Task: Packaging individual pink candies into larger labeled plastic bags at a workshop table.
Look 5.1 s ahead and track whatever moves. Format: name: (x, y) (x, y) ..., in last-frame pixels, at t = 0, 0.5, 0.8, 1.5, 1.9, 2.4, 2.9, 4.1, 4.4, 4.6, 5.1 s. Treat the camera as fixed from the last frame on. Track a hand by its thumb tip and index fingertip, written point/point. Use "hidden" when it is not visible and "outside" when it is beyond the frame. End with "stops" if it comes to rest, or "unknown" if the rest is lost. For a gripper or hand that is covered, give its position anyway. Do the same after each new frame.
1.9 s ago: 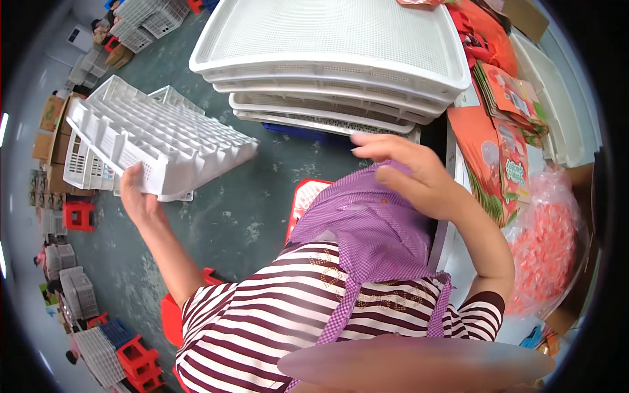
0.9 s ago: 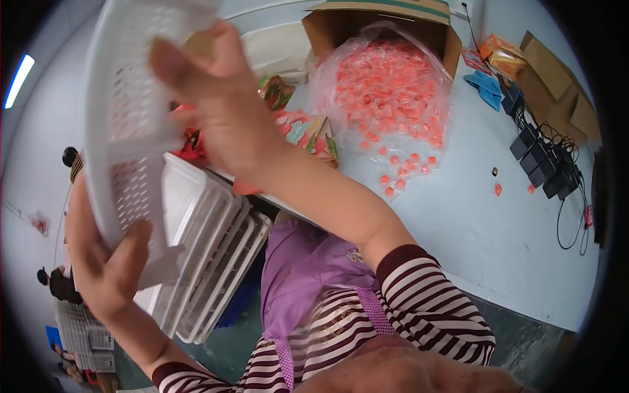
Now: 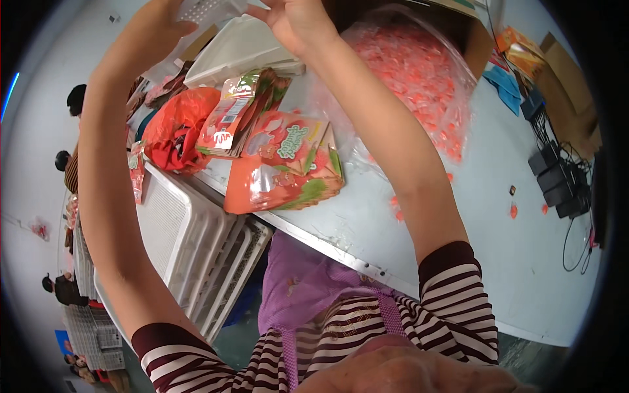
white perforated plastic tray: (211, 12) (182, 69) (188, 67) hidden hidden (241, 51) stops
orange Peeled Fudge pouch: (285, 152) (285, 152) (285, 152) (285, 152) (285, 152) (285, 152) (297, 169) (287, 177) (289, 183) (289, 175) (300, 193)
left hand: (201, 25)/outside (156, 87)/(152, 76) (168, 85)/(160, 74) (211, 62)/(200, 48) (233, 59)/(213, 40) (300, 86)/(291, 68) (323, 232)/(317, 180) (338, 211)/(326, 178) (322, 210)/(323, 207) (305, 202)/(304, 198) (305, 248)/(307, 240)
right hand: outside (227, 3)/outside outside/(221, 3) (235, 77)/(252, 80) (306, 98)/(307, 89) (379, 174)/(380, 155) (372, 171)/(379, 150) (324, 184)/(326, 185) (324, 202)/(324, 200) (346, 212)/(342, 206) (336, 233)/(353, 233)

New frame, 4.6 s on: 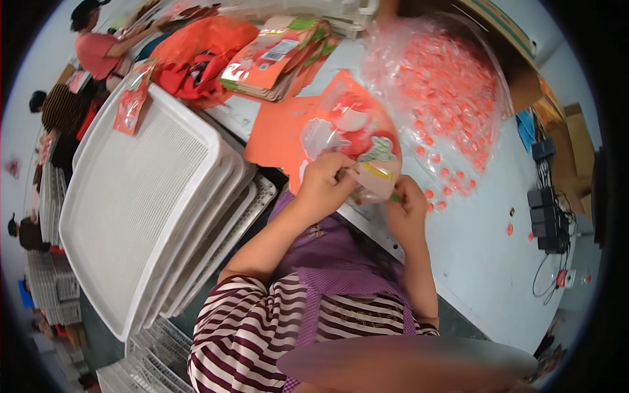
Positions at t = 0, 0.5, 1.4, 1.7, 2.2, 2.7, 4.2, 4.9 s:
orange Peeled Fudge pouch: (351, 138) (348, 160) (345, 132) stops
left hand: (354, 171)/(354, 167) (341, 220)/(347, 212) (362, 161)/(352, 158) (360, 162)/(351, 158) (360, 162)/(350, 158) (359, 162)/(349, 158) (361, 165)/(353, 161) (365, 167)/(357, 161)
right hand: (389, 191)/(386, 184) (378, 210)/(393, 214) (412, 200)/(425, 187) (414, 218)/(423, 207) (430, 183)/(441, 168) (423, 205)/(433, 185) (421, 173)/(423, 163) (433, 176)/(434, 169)

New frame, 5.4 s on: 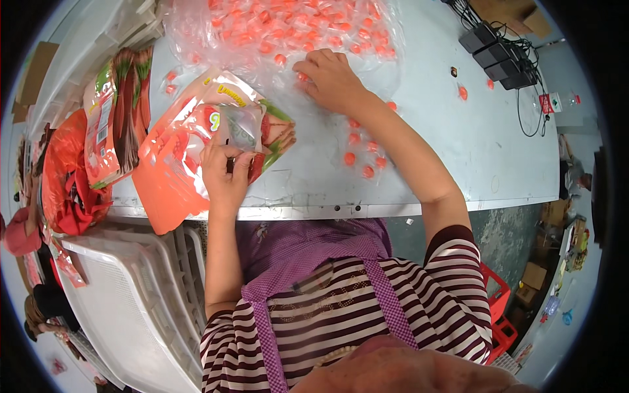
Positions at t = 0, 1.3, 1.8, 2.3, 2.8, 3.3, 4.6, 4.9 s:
orange Peeled Fudge pouch: (206, 136) (208, 135) (209, 135) (207, 136) (207, 137) (212, 137) (254, 167) (272, 162)
handful of wrapped pink candies: (362, 152) (362, 152) (362, 152) (362, 152) (362, 152) (349, 153) (396, 130) (369, 136)
left hand: (249, 155)/(237, 155) (243, 153)/(233, 156) (244, 151)/(232, 155) (243, 151)/(231, 155) (245, 150)/(232, 154) (242, 151)/(236, 142) (316, 179)/(309, 168) (333, 178)/(328, 167)
right hand: (303, 87)/(298, 69) (349, 62)/(357, 56) (378, 115)/(380, 111) (372, 90)/(373, 87) (368, 118)/(362, 94) (337, 171)/(335, 132) (372, 116)/(376, 122) (387, 100)/(373, 121)

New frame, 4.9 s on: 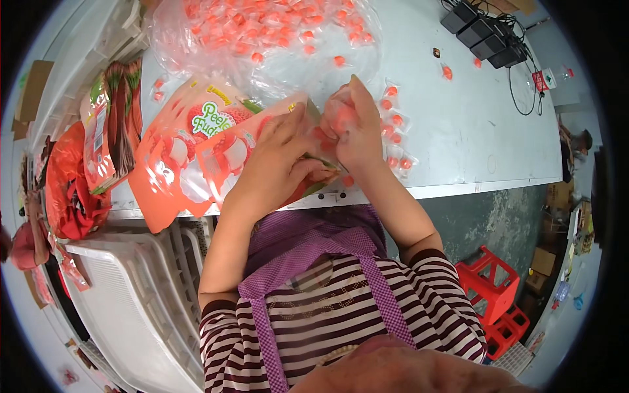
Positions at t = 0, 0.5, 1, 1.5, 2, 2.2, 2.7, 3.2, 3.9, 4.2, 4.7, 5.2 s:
orange Peeled Fudge pouch: (251, 155) (242, 145) (252, 160) (272, 146) (265, 148) (272, 145) (255, 145) (253, 153) (272, 172) (279, 173) (233, 154) (211, 173)
handful of wrapped pink candies: (339, 118) (317, 131) (302, 133) (283, 137) (266, 145) (274, 146) hidden hidden hidden hidden hidden hidden
handful of wrapped pink candies: (393, 130) (393, 130) (393, 130) (393, 130) (393, 130) (383, 134) (390, 135) (332, 121) (386, 148) (414, 166) (264, 144) (196, 170)
left hand: (312, 166)/(306, 155) (306, 156)/(302, 145) (291, 154)/(287, 147) (280, 157)/(277, 150) (259, 169)/(251, 163) (271, 172)/(263, 163) (295, 166)/(305, 160) (296, 165)/(305, 158) (285, 174)/(285, 165) (284, 178)/(287, 173) (243, 199)/(229, 182) (231, 206)/(226, 192)
right hand: (356, 82)/(345, 105) (326, 116)/(310, 118) (313, 196)/(300, 160) (288, 187)/(286, 165) (341, 183)/(344, 148) (356, 147)/(366, 115) (371, 127)/(379, 127) (329, 94)/(314, 108) (310, 179)/(295, 179) (328, 192)/(295, 154) (389, 136)/(393, 121) (310, 150)/(302, 142)

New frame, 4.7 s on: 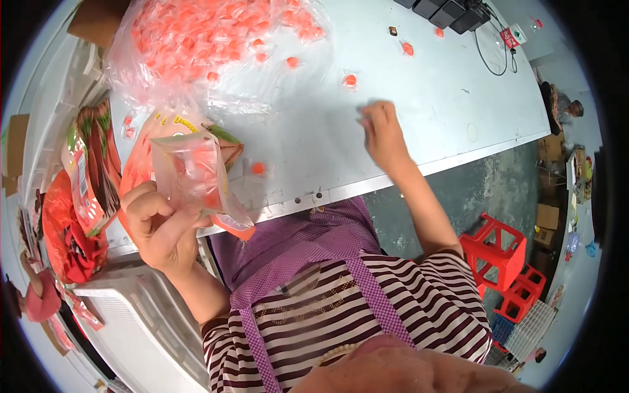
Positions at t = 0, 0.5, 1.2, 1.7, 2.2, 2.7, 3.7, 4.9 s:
orange Peeled Fudge pouch: (197, 179) (182, 200) (192, 205) (227, 250) (242, 255) (269, 208) (231, 203) (228, 253)
handful of wrapped pink candies: (200, 172) (145, 211) hidden hidden hidden hidden hidden hidden
left hand: (216, 219)/(196, 206) (208, 227)/(198, 216) (232, 216)/(229, 207) (233, 221)/(231, 225) (244, 247)/(247, 252) (279, 274)/(217, 220) (211, 249)/(206, 235) (229, 263)/(207, 263)
right hand: (360, 124)/(360, 109) (281, 155)/(272, 149) (217, 159)/(215, 152) (240, 243)/(239, 209) (296, 233)/(288, 226) (306, 204)/(281, 183) (259, 179)/(259, 169) (234, 228)/(217, 238)

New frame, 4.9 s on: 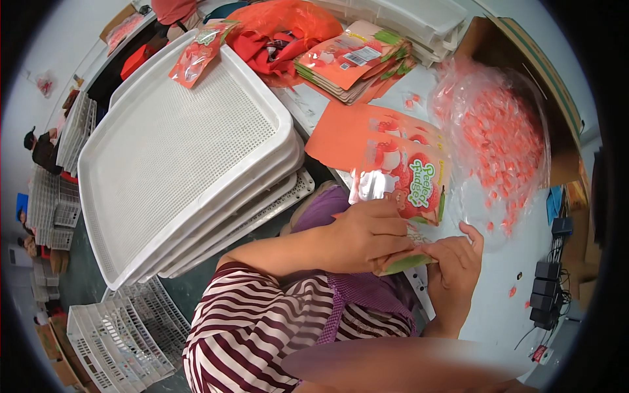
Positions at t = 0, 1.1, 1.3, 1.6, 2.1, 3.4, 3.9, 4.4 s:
orange Peeled Fudge pouch: (398, 251) (204, 71) (232, 70) (264, 76) (261, 91) (273, 90) stops
left hand: (399, 257)/(410, 244) (240, 127)/(235, 101) (237, 101)/(213, 67) (268, 131)/(233, 75) (254, 137)/(216, 91) (385, 218)/(398, 205) (387, 211)/(398, 186) (400, 222)/(400, 215)
right hand: (430, 253)/(430, 246) (441, 235)/(461, 214) (425, 242)/(441, 223) (423, 247)/(437, 230) (422, 246)/(433, 231) (443, 195)/(446, 197) (438, 195)/(435, 198) (394, 225)/(403, 229)

